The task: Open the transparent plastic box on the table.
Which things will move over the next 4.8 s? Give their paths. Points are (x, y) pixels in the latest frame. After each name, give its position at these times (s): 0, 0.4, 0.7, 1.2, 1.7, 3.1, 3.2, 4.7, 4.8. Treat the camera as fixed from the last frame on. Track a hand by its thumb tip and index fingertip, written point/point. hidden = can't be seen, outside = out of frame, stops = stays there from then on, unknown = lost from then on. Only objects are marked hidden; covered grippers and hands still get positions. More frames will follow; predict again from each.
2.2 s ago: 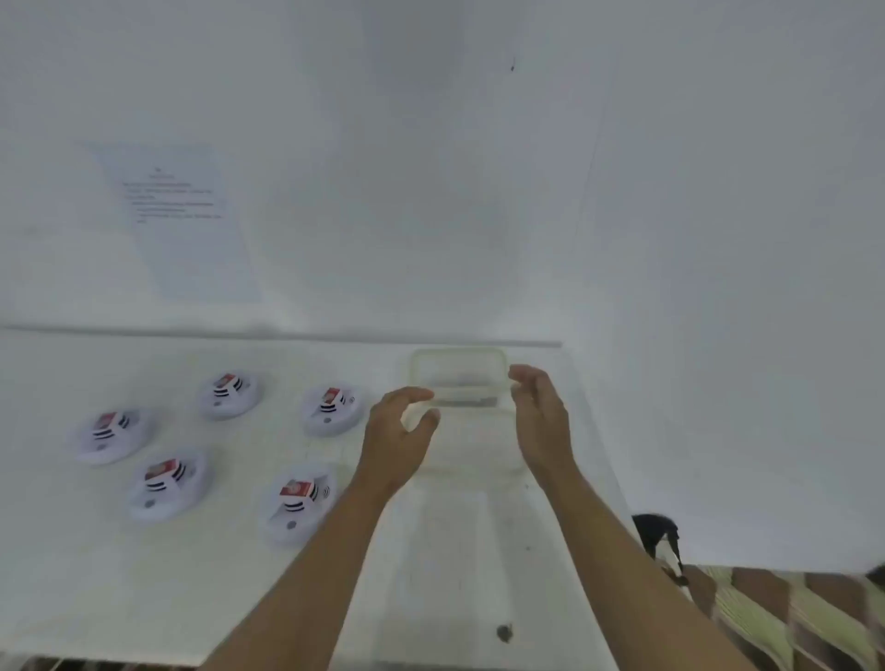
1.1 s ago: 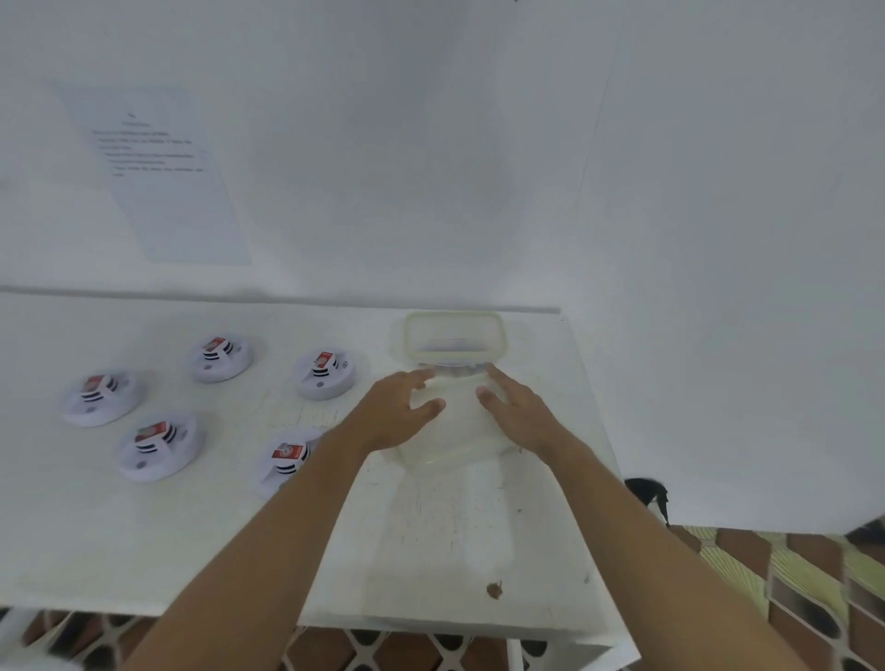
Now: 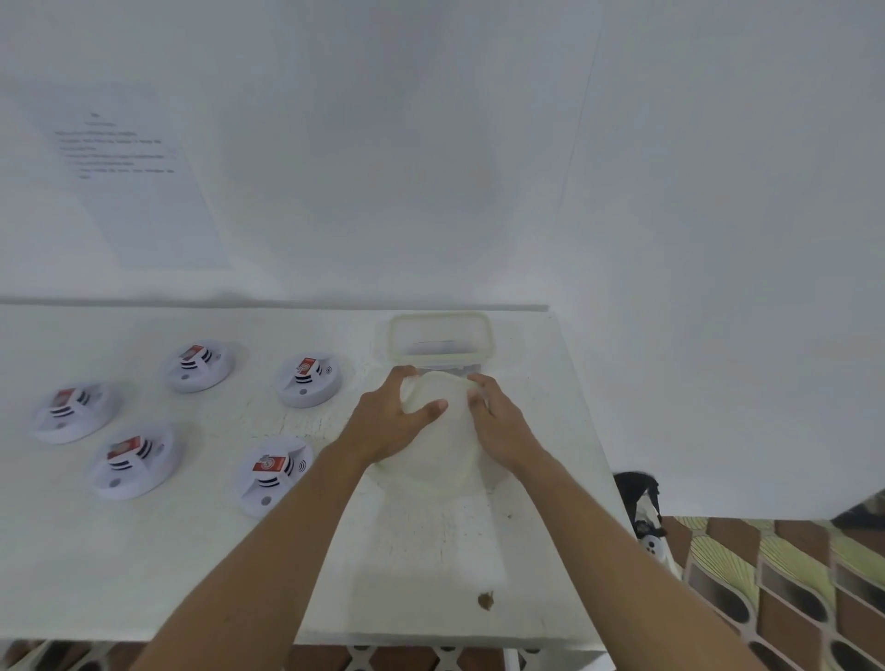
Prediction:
empty clear plastic box: (437, 441) (430, 449) (444, 443) (442, 444) (443, 443) (434, 436) (434, 438) (440, 419) (440, 419)
clear lid with green rim: (437, 430) (429, 439) (444, 433) (442, 434) (443, 433) (433, 429) (434, 430) (434, 505) (436, 509)
left hand: (444, 398)/(419, 372) (437, 406)/(431, 376) (410, 394)/(372, 396) (424, 389)/(416, 378) (443, 408)/(436, 381) (451, 397)/(424, 368) (453, 411)/(425, 371) (385, 477)/(369, 472) (387, 494)/(368, 471)
right hand: (474, 388)/(468, 375) (467, 397)/(475, 365) (487, 391)/(485, 381) (472, 396)/(465, 401) (472, 394)/(463, 400) (482, 381)/(471, 385) (482, 381)/(472, 385) (504, 476)/(503, 469) (499, 500)/(497, 472)

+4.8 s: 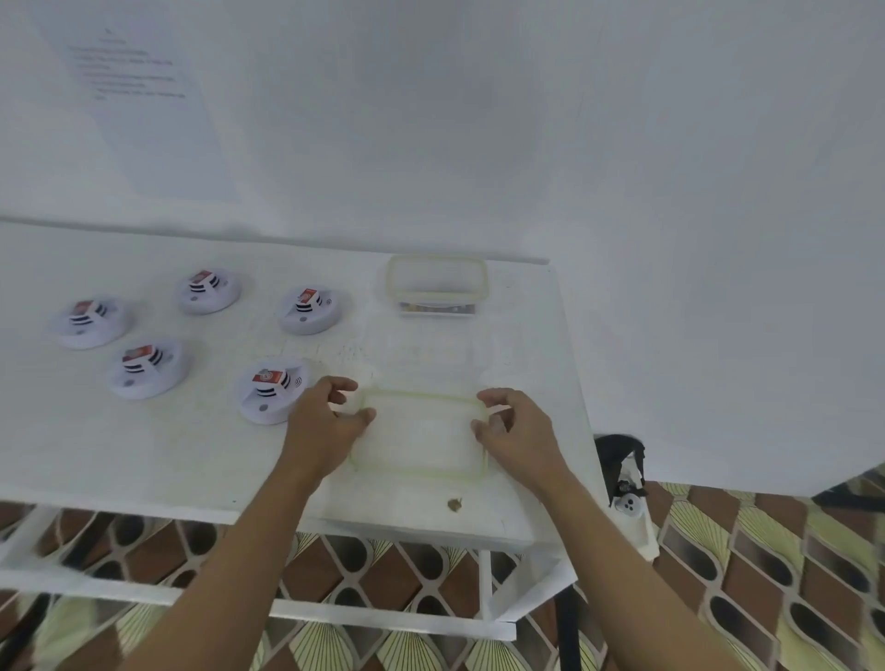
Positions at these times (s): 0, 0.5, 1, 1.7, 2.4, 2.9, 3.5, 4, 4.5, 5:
left hand: (373, 410)/(358, 389) (377, 410)/(369, 394) (409, 298)/(410, 286) (414, 260)/(395, 265) (435, 255)/(418, 254) (448, 248)/(439, 249) (433, 240)/(408, 241) (420, 241)/(403, 238) (417, 238)/(406, 246) (411, 247)/(396, 262)
right hand: (476, 423)/(477, 399) (477, 419)/(479, 398) (472, 318)/(464, 303) (470, 262)/(479, 263) (476, 247)/(487, 249) (470, 247)/(464, 254) (482, 243)/(482, 253) (458, 250)/(449, 259) (454, 250)/(441, 257) (473, 247)/(481, 253)

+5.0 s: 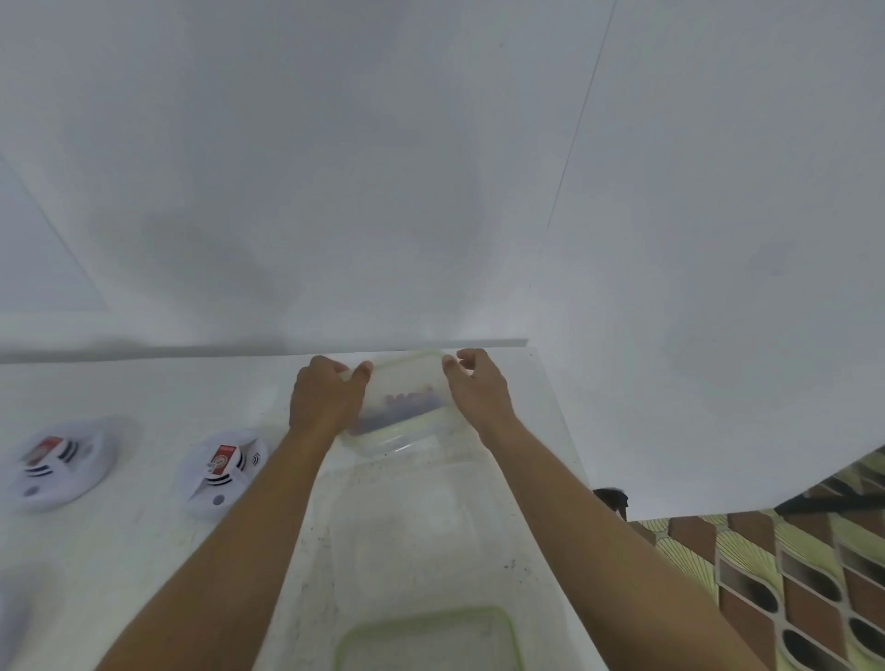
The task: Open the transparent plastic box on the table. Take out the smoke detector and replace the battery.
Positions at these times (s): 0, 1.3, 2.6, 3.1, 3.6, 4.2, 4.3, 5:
clear lid with green rim: (402, 393) (397, 403) (411, 388) (432, 575) outside outside outside outside
left hand: (366, 361)/(345, 379) (414, 367)/(383, 356) (318, 372)/(319, 355) (333, 537)/(300, 508) outside outside outside outside
right hand: (448, 356)/(454, 355) (448, 353)/(429, 356) (501, 360)/(498, 350) (507, 494)/(506, 441) (511, 656)/(503, 605) (506, 659)/(513, 592) outside/(492, 600) outside/(149, 607)

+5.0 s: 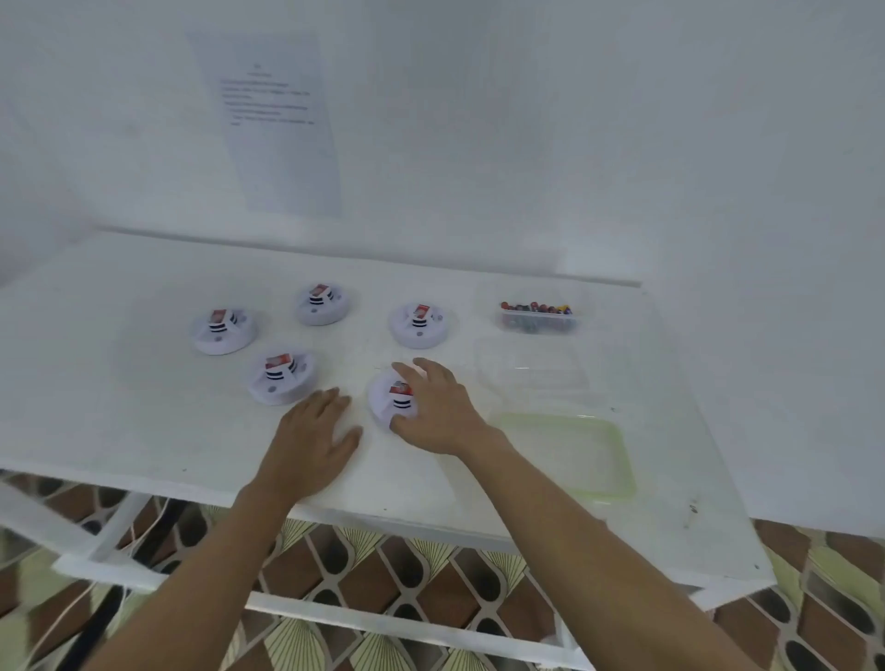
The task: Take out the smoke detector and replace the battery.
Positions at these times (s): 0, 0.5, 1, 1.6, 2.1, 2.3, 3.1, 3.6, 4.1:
round white smoke detector: (397, 398) (409, 398) (410, 367) (432, 369) (435, 379) (429, 380) (417, 368) (390, 383) (417, 371)
white mounting plate: hidden hidden (400, 371) (431, 366) (433, 379) (424, 378) (365, 410) (349, 414) (349, 414)
red battery: hidden hidden hidden hidden hidden hidden (392, 342) (351, 367) (382, 348)
red battery: hidden hidden hidden hidden hidden hidden (433, 368) (382, 403) (397, 382)
left hand: (358, 428)/(342, 405) (353, 429)/(348, 402) (377, 374)/(388, 368) (416, 375)/(412, 341) (425, 398)/(414, 357) (417, 396)/(406, 357) (348, 378)/(356, 380) (360, 355)/(367, 348) (387, 359)/(377, 346)
right hand: (393, 415)/(398, 364) (390, 424)/(389, 364) (398, 374)/(417, 336) (452, 406)/(425, 351) (451, 415)/(425, 355) (443, 415)/(419, 351) (411, 412)/(411, 339) (395, 370)/(393, 354) (426, 359)/(431, 347)

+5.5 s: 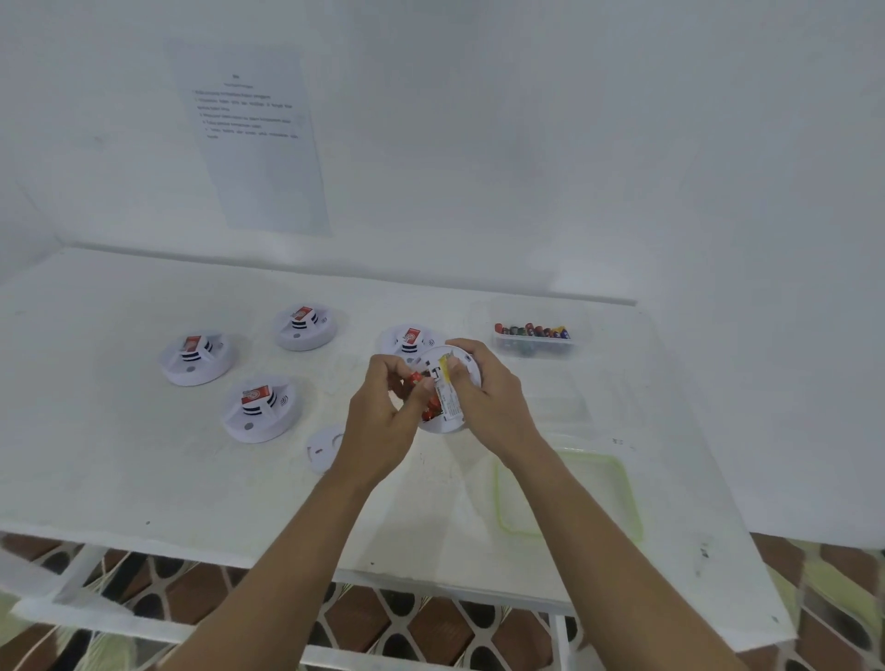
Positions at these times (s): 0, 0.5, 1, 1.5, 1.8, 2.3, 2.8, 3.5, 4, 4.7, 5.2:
round white smoke detector: (445, 389) (557, 342) (575, 342) (575, 346) (575, 350) (592, 353) (614, 356) (622, 352) (629, 320) (623, 310) (624, 312)
red battery: (423, 387) (507, 391) (531, 409) stops
red battery: (431, 407) (538, 344) (557, 344) (555, 352) (556, 352) (576, 354) (542, 394) (534, 417) stops
dark blue and red battery: hidden hidden hidden hidden hidden hidden hidden hidden hidden (545, 320) (592, 280)
left hand: (426, 379)/(412, 379) (511, 376)/(505, 372) (512, 378)/(511, 373) (550, 362)/(560, 344) (558, 363)/(554, 369) (573, 369)/(572, 364) (536, 399)/(542, 367) (557, 378)/(559, 372) (545, 334)/(539, 317) (539, 301)/(538, 317) (587, 290)/(585, 278)
right hand: (455, 356)/(446, 344) (579, 316)/(572, 307) (596, 317)/(588, 309) (594, 320)/(586, 312) (591, 322)/(581, 315) (609, 327)/(601, 318) (633, 333)/(629, 318) (646, 328)/(640, 320) (651, 300)/(645, 292) (642, 290)/(637, 283) (644, 292)/(637, 286)

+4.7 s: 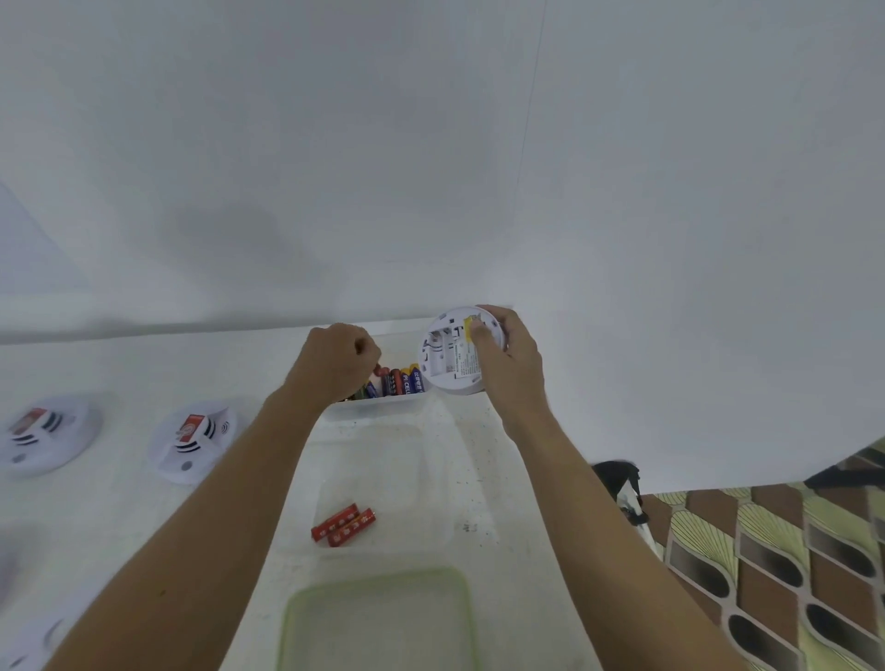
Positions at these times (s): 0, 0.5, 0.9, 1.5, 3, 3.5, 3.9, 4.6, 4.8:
round white smoke detector: (460, 350) (461, 353) (448, 353) (443, 349) (460, 356) (465, 356) (455, 361) (419, 390) (407, 399)
dark blue and red battery: (376, 369) (405, 322) (403, 334) (402, 338) (449, 356) (455, 357) (444, 361) (405, 393) (391, 403)
dark blue and red battery: hidden hidden hidden hidden (386, 381) (387, 372) (385, 346) (360, 384) (372, 412)
left hand: (365, 345)/(364, 369) (399, 338)/(395, 321) (390, 324)/(398, 314) (382, 333)/(392, 312) (382, 355)/(387, 345) (386, 384)/(388, 367) (374, 348)/(402, 342) (366, 375)/(356, 365) (367, 414)/(361, 408)
right hand: (479, 321)/(473, 311) (482, 324)/(475, 314) (466, 324)/(461, 313) (459, 318)/(455, 308) (481, 326)/(474, 316) (486, 327)/(478, 318) (475, 331)/(466, 321) (435, 354)/(426, 344) (420, 363)/(413, 351)

